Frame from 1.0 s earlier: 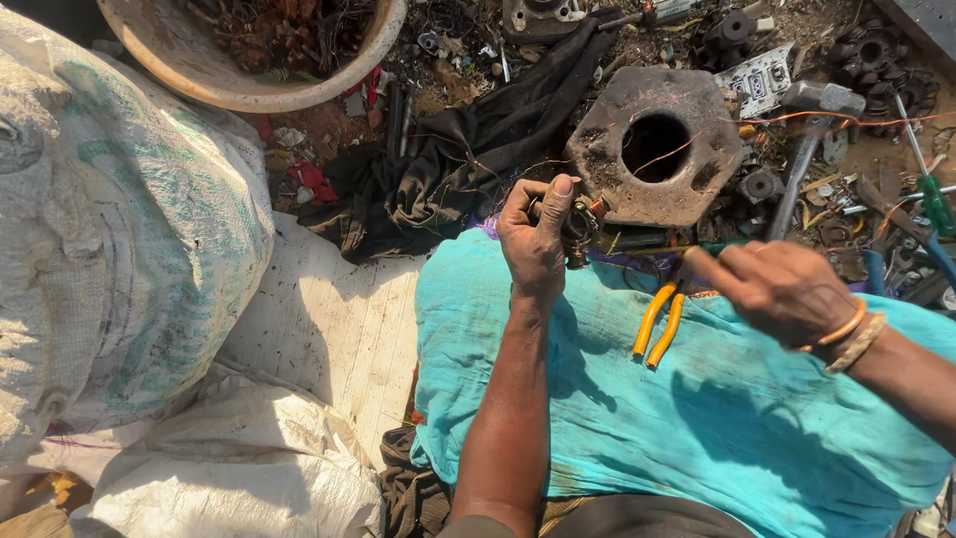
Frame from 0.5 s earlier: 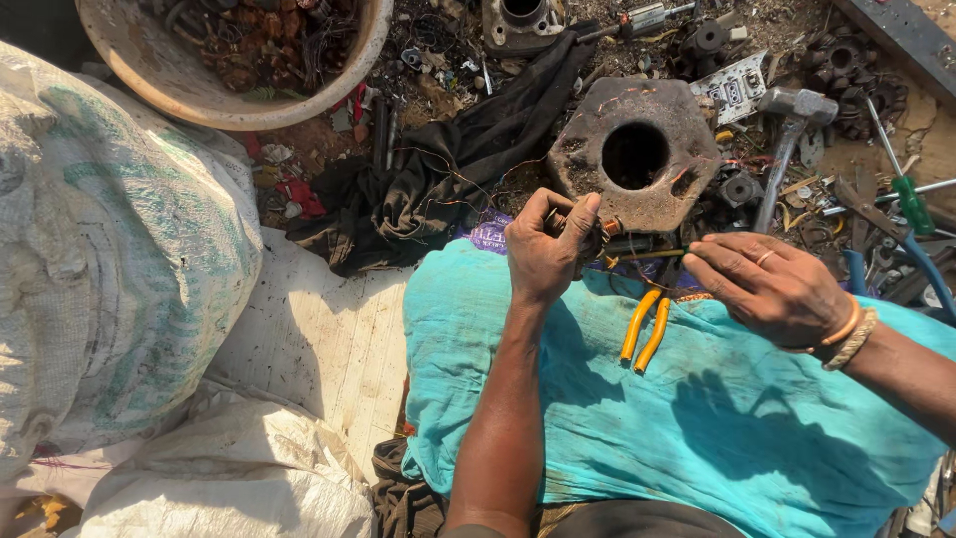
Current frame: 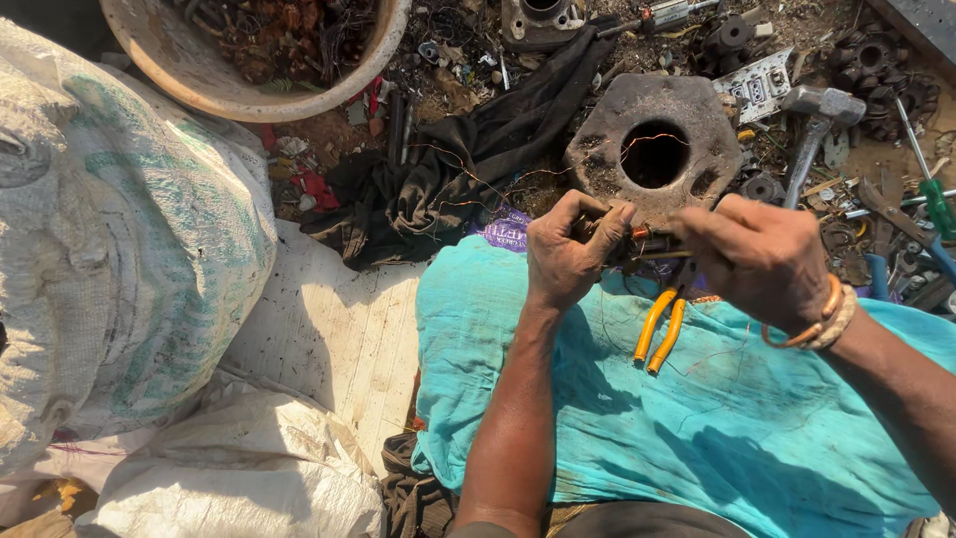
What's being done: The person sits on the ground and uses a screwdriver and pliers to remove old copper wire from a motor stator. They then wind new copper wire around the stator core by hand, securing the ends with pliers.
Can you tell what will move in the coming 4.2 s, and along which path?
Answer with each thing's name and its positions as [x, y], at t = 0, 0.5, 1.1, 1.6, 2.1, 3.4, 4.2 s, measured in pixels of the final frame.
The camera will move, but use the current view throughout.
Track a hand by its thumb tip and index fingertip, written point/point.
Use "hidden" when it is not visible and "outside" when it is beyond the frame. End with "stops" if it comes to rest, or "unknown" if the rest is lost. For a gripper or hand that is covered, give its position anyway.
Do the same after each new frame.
small motor stator with copper coils: [609, 238] [592, 246] [612, 238] [605, 238] [613, 251] [617, 245] [629, 260]
strand of copper wire: [669, 224] [696, 198] [660, 206] [651, 270] [684, 187] [658, 267] [692, 196]
left hand: [619, 211]/[605, 219] [592, 208]/[587, 214] [612, 204]/[604, 218] [618, 208]/[603, 219] [634, 228]/[621, 228] [630, 222]/[622, 218] [646, 247]/[634, 240]
right hand: [679, 239]/[681, 225] [708, 231]/[717, 224] [687, 248]/[657, 211] [680, 269]/[663, 251] [722, 206]/[708, 190] [685, 299]/[665, 273] [713, 233]/[704, 215]

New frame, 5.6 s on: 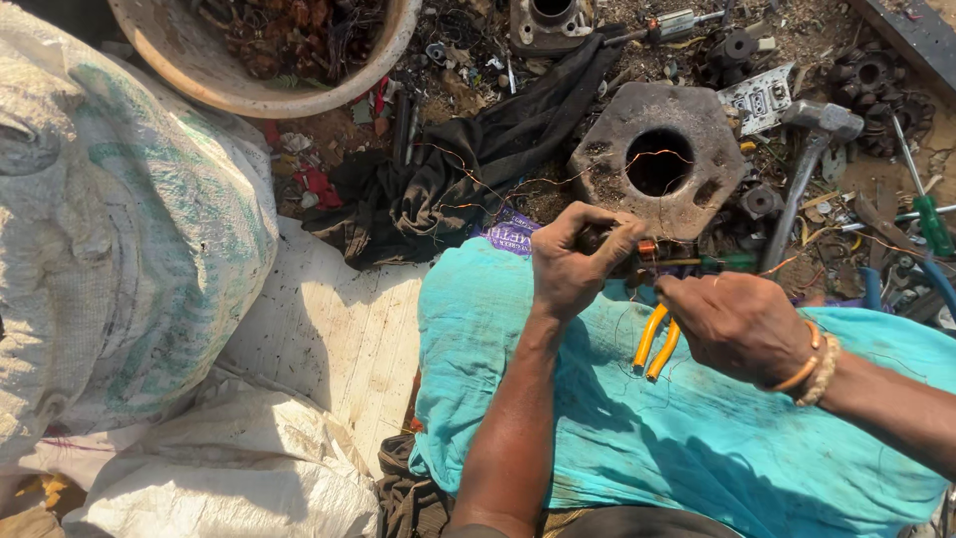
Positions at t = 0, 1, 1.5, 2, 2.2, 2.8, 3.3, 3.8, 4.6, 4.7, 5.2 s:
small motor stator with copper coils: [618, 248] [620, 245] [615, 250] [621, 254] [619, 253] [625, 248] [622, 248] [596, 237] [628, 245] [623, 250] [596, 235]
strand of copper wire: [777, 265] [763, 163] [639, 235] [673, 243] [779, 162] [678, 248] [666, 229] [663, 307] [667, 228] [681, 211] [676, 308]
left hand: [636, 236]/[622, 229] [638, 219]/[626, 221] [632, 221]/[624, 224] [636, 229]/[626, 225] [641, 236]/[630, 232] [631, 219]/[625, 219] [635, 225]/[627, 220] [624, 222]/[613, 216] [643, 231]/[631, 225] [643, 233]/[632, 227] [620, 220]/[610, 217]
right hand: [682, 284]/[669, 264] [815, 171]/[810, 140] [686, 278]/[654, 232] [687, 277]/[675, 262] [701, 252]/[700, 235] [702, 273]/[712, 217] [683, 268]/[672, 246] [681, 303]/[673, 280] [698, 252]/[687, 229] [700, 259]/[685, 236] [708, 310]/[673, 276]

